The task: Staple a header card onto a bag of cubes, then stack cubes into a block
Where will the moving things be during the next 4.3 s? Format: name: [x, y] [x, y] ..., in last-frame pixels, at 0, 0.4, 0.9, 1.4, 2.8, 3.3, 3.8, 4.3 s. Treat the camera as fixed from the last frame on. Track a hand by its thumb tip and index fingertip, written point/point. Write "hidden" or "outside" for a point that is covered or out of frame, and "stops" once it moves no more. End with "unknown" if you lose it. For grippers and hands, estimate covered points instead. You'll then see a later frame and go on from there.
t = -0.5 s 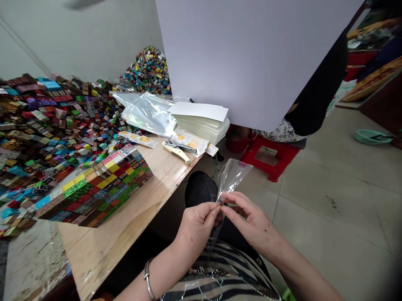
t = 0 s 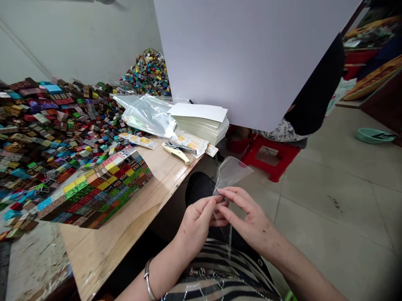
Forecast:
clear plastic bag: [228, 188] [217, 183] [221, 184] [223, 183] [225, 193] [225, 202] [221, 205] [217, 194]
left hand: [217, 199]/[226, 198] [215, 196]/[224, 191] [214, 193]/[219, 194] [219, 201]/[231, 202] [218, 216]/[225, 222] [219, 213]/[223, 212] [214, 201]/[213, 212] [215, 206]/[214, 215]
right hand: [224, 206]/[218, 192] [221, 201]/[214, 186] [223, 199]/[221, 194] [219, 207]/[221, 214] [224, 211]/[224, 216] [232, 215]/[233, 223] [232, 212]/[234, 217] [220, 203]/[213, 203]

